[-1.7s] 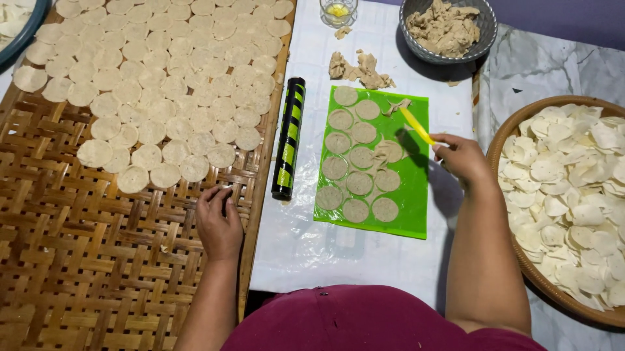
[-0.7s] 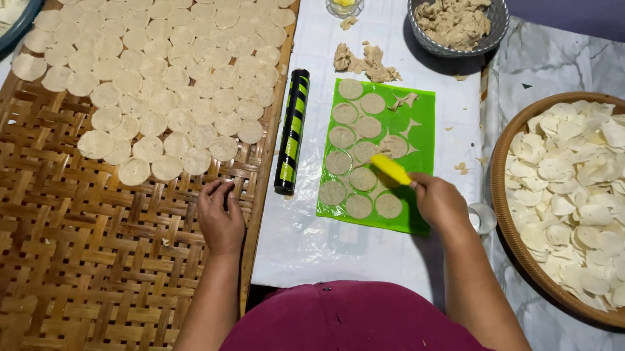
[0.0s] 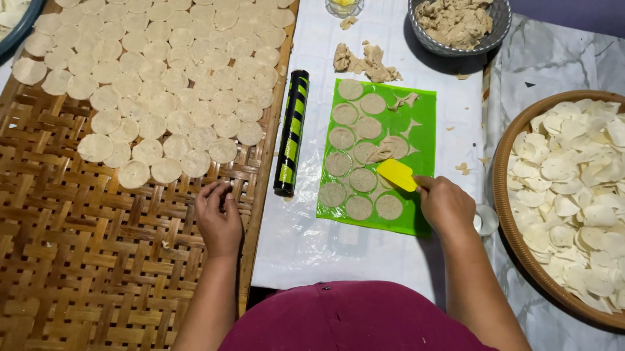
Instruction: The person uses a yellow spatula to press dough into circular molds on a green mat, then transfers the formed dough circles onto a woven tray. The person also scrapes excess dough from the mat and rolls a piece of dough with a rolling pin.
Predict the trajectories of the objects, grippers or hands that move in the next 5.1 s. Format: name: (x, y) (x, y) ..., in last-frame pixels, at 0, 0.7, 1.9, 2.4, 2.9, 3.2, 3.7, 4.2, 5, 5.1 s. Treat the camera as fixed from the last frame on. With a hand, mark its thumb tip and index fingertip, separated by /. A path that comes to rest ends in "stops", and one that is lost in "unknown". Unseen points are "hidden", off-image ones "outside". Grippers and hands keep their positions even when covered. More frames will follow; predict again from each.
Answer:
yellow spatula: (401, 176) (412, 157) (431, 151) (413, 169) (413, 164) (421, 157) (419, 154) stops
crumpled dough scrap: (380, 153) (384, 148) (401, 60) (396, 66) stops
left hand: (230, 196)/(230, 186) (371, 164)/(375, 147) (397, 70)/(414, 39) (378, 140)/(373, 133) (384, 162)/(377, 152) (382, 157)/(376, 154) (355, 119)/(347, 109) (350, 122)/(344, 112) (351, 116)/(353, 113) (353, 112)/(354, 111)
right hand: (420, 190)/(416, 183) (427, 180)/(424, 166) (447, 177)/(448, 159) (432, 191)/(425, 178) (430, 188)/(427, 174) (436, 180)/(434, 164) (434, 179)/(432, 162) stops

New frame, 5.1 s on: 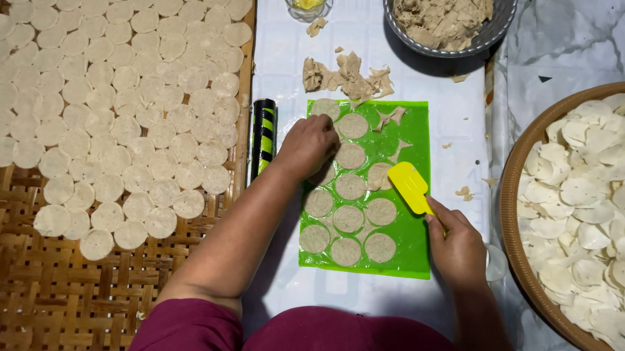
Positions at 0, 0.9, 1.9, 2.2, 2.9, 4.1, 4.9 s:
yellow spatula: (413, 191) (410, 196) (407, 212) (403, 204) (351, 240) (355, 258) (401, 238)
dough circle: (380, 176) (380, 176) (380, 176) (380, 176) (325, 224) (211, 218) (197, 239)
left hand: (334, 146)/(335, 144) (372, 191)/(365, 174) (340, 110)/(350, 76) (354, 127)/(334, 81) (316, 221)/(315, 213) (200, 214)/(194, 208) (212, 243)/(206, 230)
right hand: (432, 221)/(430, 202) (431, 223)/(428, 204) (429, 236)/(429, 220) (421, 227)/(420, 211) (382, 262)/(365, 239) (383, 287)/(376, 265) (422, 263)/(417, 249)

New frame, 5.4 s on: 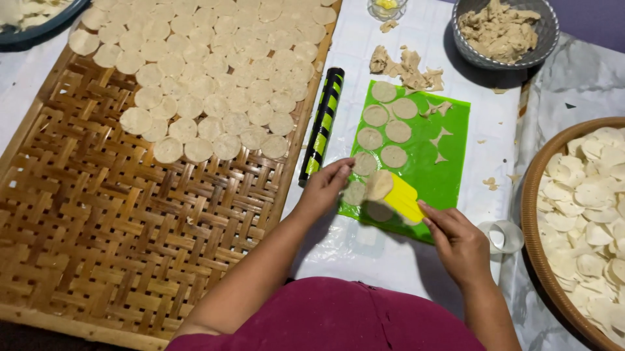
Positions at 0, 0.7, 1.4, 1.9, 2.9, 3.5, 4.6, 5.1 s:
yellow spatula: (405, 202) (373, 206) (386, 205) (466, 235) (407, 227) (376, 225) (371, 220) (406, 204)
dough circle: (379, 185) (313, 190) (247, 160) (241, 157) stops
dough circle: (412, 216) (412, 216) (412, 216) (412, 216) (379, 212) (351, 211) (271, 175) (260, 165)
star-shaped dough scrap: (405, 196) (405, 196) (405, 196) (405, 196) (405, 196) (405, 196) (405, 196) (409, 181)
left hand: (348, 169)/(356, 160) (305, 185)/(308, 180) (240, 159)/(242, 154) (232, 152)/(210, 135) (360, 192)/(370, 191) (312, 196)/(311, 178) (264, 172)/(266, 166) (253, 156)/(253, 156)
right hand: (427, 222)/(421, 206) (399, 226)/(393, 208) (411, 229)/(407, 212) (486, 259)/(486, 247) (433, 252)/(425, 232) (401, 248)/(394, 228) (396, 242)/(390, 223) (427, 230)/(426, 214)

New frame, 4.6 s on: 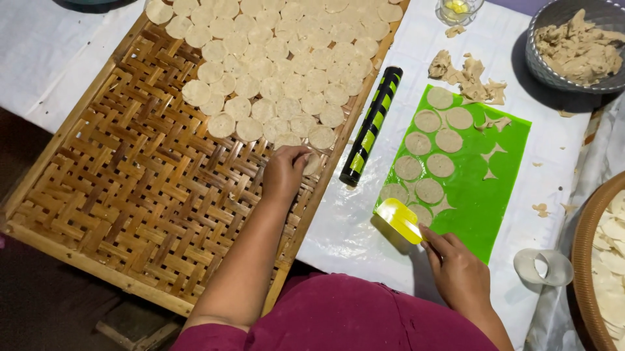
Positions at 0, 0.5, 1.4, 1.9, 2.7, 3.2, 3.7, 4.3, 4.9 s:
yellow spatula: (403, 223) (442, 213) (472, 189) (471, 180) (482, 171) (452, 189) (425, 185) (398, 202) (398, 207)
dough circle: (311, 163) (302, 152) stops
dough circle: (440, 165) (440, 165) (440, 165) (440, 165) (440, 165) (440, 165) (402, 164) (343, 174) (257, 153)
star-shaped dough scrap: (441, 206) (448, 189) (459, 164) hidden hidden (513, 97) stops
left hand: (305, 160)/(308, 154) (297, 143)/(296, 143) (372, 214)/(377, 203) (374, 209)/(377, 197) (370, 206)/(374, 196) (371, 206)/(375, 197) (360, 162)/(375, 168) (340, 169)/(343, 164) (250, 148)/(252, 145)
right hand: (426, 248)/(423, 229) (461, 243)/(462, 226) (483, 212)/(482, 202) (477, 203)/(471, 197) (493, 195)/(492, 185) (473, 214)/(464, 204) (447, 209)/(441, 192) (424, 227)/(416, 205) (422, 230)/(416, 212)

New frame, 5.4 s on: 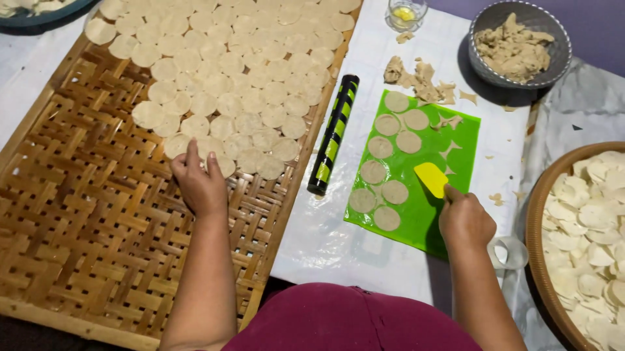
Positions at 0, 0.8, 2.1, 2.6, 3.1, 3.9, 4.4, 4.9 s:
yellow spatula: (435, 181) (421, 162) (357, 202) (370, 200) (434, 149) (431, 137) (351, 202) (340, 200)
dough circle: (408, 142) (408, 141) (205, 176) (197, 164) stops
dough circle: (416, 120) (416, 120) (416, 120) (416, 120) (416, 120) (418, 113) (323, 195) (268, 188)
left hand: (213, 155)/(195, 142) (253, 158)/(242, 142) (197, 174)/(199, 168) (184, 162)/(185, 158) (173, 165)/(152, 157) (267, 173)/(266, 160) (312, 192)/(313, 185) (259, 190)/(260, 184)
right hand: (449, 203)/(445, 191) (434, 181)/(433, 167) (381, 219)/(375, 204) (394, 218)/(388, 202) (446, 167)/(442, 158) (444, 155)/(443, 143) (377, 217)/(364, 203) (368, 219)/(355, 202)

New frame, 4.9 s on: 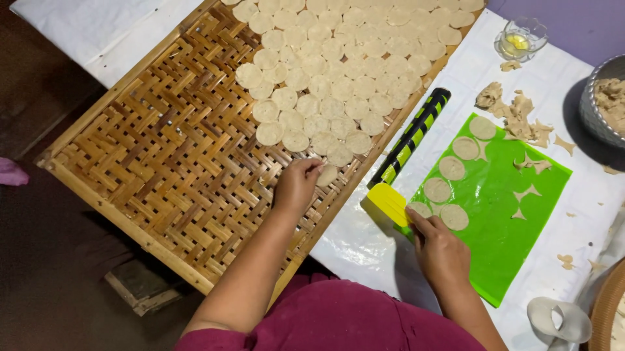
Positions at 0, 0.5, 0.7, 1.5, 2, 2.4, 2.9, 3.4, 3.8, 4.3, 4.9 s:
yellow spatula: (393, 207) (452, 200) (489, 196) (473, 167) (396, 208) (384, 206) (411, 211) (515, 164) (507, 153) (503, 158) (505, 149)
dough circle: (466, 148) (466, 148) (466, 148) (460, 144) (368, 193) (322, 171) (297, 161) stops
left hand: (321, 173)/(323, 168) (308, 156)/(303, 139) (316, 157)/(309, 138) (343, 168)/(347, 152) (359, 188)/(359, 179) (320, 176)/(317, 167) (286, 156)/(285, 151) (339, 175)/(333, 153) (355, 186)/(357, 169) (380, 195)/(384, 177) (381, 195)/(385, 176)
right hand: (415, 234)/(408, 214) (468, 228)/(468, 213) (503, 219)/(498, 209) (485, 190)/(486, 176) (420, 226)/(412, 211) (407, 229)/(399, 213) (433, 238)/(431, 219) (525, 184)/(520, 178) (513, 177)/(515, 167) (522, 176)/(517, 168) (521, 167)/(514, 158)

